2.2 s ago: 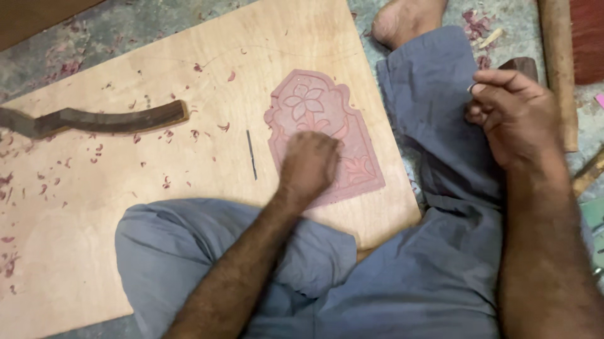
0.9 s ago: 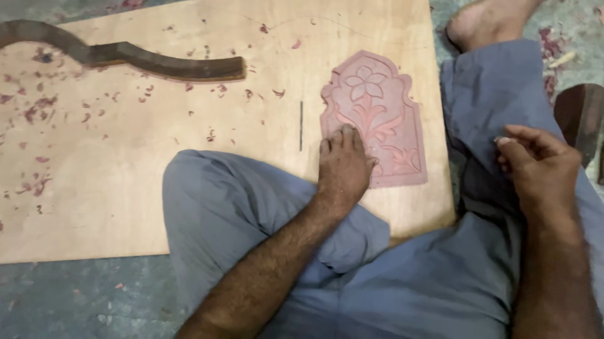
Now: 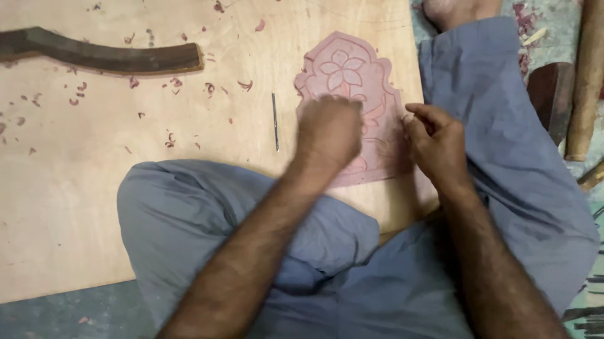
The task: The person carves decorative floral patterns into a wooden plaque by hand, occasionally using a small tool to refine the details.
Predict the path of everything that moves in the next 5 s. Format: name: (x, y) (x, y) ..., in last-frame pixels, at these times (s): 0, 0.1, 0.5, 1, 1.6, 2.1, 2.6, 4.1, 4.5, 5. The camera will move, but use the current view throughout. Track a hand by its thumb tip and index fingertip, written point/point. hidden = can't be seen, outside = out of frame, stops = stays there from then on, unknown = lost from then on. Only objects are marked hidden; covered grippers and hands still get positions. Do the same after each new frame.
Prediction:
small folded piece of sandpaper: (406, 117) (404, 111) (391, 112) (392, 109) (373, 118) (373, 118) (371, 117) (425, 116) (396, 105) (391, 103)
left hand: (353, 123)/(356, 117) (331, 97)/(332, 77) (242, 42)/(237, 33) (263, 49)/(261, 40) (273, 49)/(268, 37) (274, 49)/(270, 36) (271, 52)/(267, 38) (363, 147)/(378, 124) (375, 138)/(378, 130) (321, 76)/(336, 61)
right hand: (408, 120)/(404, 113) (407, 114)/(403, 110) (393, 111)/(389, 111) (393, 112)/(395, 113) (383, 115)/(386, 115) (380, 115)/(384, 115) (378, 117)/(382, 117) (430, 114)/(432, 115) (400, 107)/(402, 105) (394, 105)/(398, 104)

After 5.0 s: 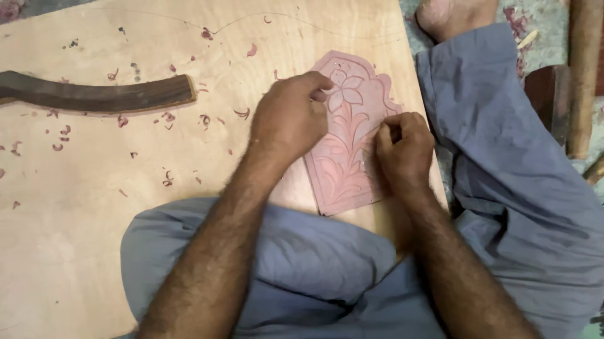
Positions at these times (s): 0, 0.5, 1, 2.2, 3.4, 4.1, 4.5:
small folded piece of sandpaper: (383, 123) (372, 128) (397, 116) (371, 130) (372, 132) (373, 130) (406, 127)
left hand: (314, 103)/(328, 87) (313, 103)/(327, 84) (310, 100)/(322, 84) (322, 104)/(332, 83) (318, 108)/(331, 88) (335, 119)/(345, 107) (370, 130)/(361, 85)
right hand: (385, 125)/(389, 124) (372, 131)/(377, 131) (400, 118)/(401, 118) (376, 130)/(380, 131) (376, 131)/(380, 130) (379, 128)/(382, 129) (411, 127)/(412, 128)

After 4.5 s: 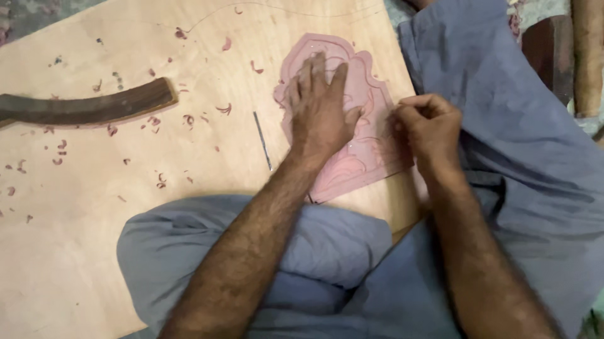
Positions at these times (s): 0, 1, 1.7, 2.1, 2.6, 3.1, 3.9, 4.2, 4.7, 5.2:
small folded piece of sandpaper: (396, 106) (365, 104) (353, 114) (344, 122) (377, 102) (361, 108) (354, 115) (391, 105) (370, 105) (360, 104)
left hand: (358, 113)/(343, 68) (277, 65)/(263, 39) (297, 72)/(290, 44) (299, 72)/(290, 46) (295, 77)/(289, 50) (297, 75)/(291, 48) (309, 89)/(309, 66) (346, 119)/(341, 82) (357, 107)/(334, 64) (273, 14)/(234, 0)
right hand: (401, 106)/(403, 106) (366, 105)/(370, 104) (355, 117)/(359, 116) (352, 119)/(354, 118) (378, 106)/(381, 104) (367, 107)/(371, 106) (360, 112)/(365, 111) (394, 102)/(398, 101) (374, 105)/(377, 104) (365, 104)/(366, 102)

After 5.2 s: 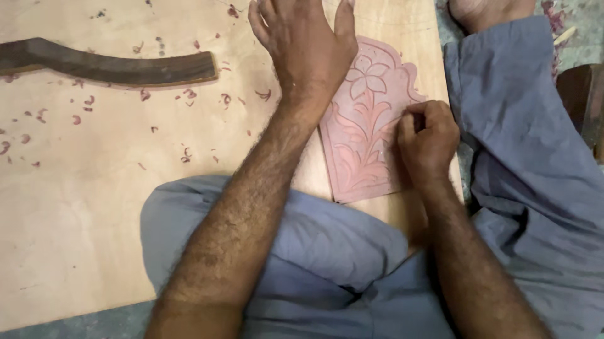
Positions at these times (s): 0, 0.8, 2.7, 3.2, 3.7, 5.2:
small folded piece of sandpaper: (405, 112) (489, 189) (382, 93) (379, 94) (383, 97) (376, 98)
left hand: (348, 5)/outside (377, 136)/(370, 120) unknown
right hand: (409, 113)/(411, 111) (493, 191)/(495, 186) (382, 94)/(384, 94) (384, 98)/(388, 103) (391, 94)/(394, 99) (384, 97)/(384, 93)

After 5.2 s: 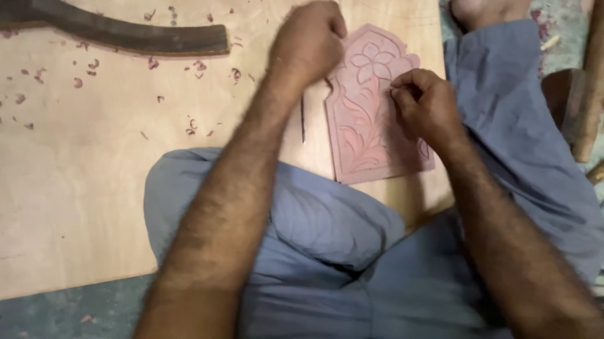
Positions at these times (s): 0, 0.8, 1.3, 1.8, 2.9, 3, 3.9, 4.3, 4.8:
small folded piece of sandpaper: (390, 89) (370, 86) (361, 96) (379, 88) (378, 90) (363, 94) (371, 81) (431, 115) (476, 145)
left hand: (327, 46)/(337, 40) (295, 12)/(303, 7) (298, 19)/(305, 9) (296, 22)/(306, 12) (297, 30)/(308, 17) (299, 27)/(308, 19) (319, 51)/(327, 43) (373, 113)/(396, 89) (386, 110)/(389, 101)
right hand: (398, 88)/(397, 85) (378, 102)/(376, 97) (380, 113)/(370, 107) (382, 97)/(383, 94) (382, 98)/(383, 95) (373, 101)/(371, 98) (378, 92)/(381, 91) (434, 116)/(438, 113) (481, 148)/(476, 142)

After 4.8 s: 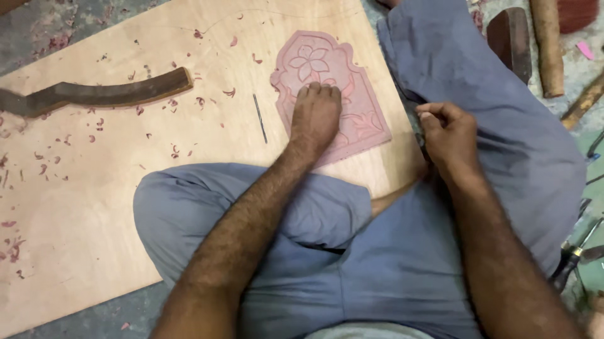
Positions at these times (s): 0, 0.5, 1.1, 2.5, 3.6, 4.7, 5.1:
small folded piece of sandpaper: (419, 112) (392, 121) (316, 100) (297, 89) hidden (326, 115) (310, 114)
left hand: (331, 105)/(333, 97) (328, 97)/(336, 95) (187, 80)/(189, 72) (206, 70)/(209, 60) (224, 82)/(227, 73) (294, 96)/(308, 91) (233, 61)/(245, 46)
right hand: (424, 113)/(419, 110) (392, 121)/(392, 120) (316, 100)/(319, 98) (299, 93)/(301, 94) (310, 108)/(312, 107) (328, 115)/(331, 114) (309, 113)/(314, 114)

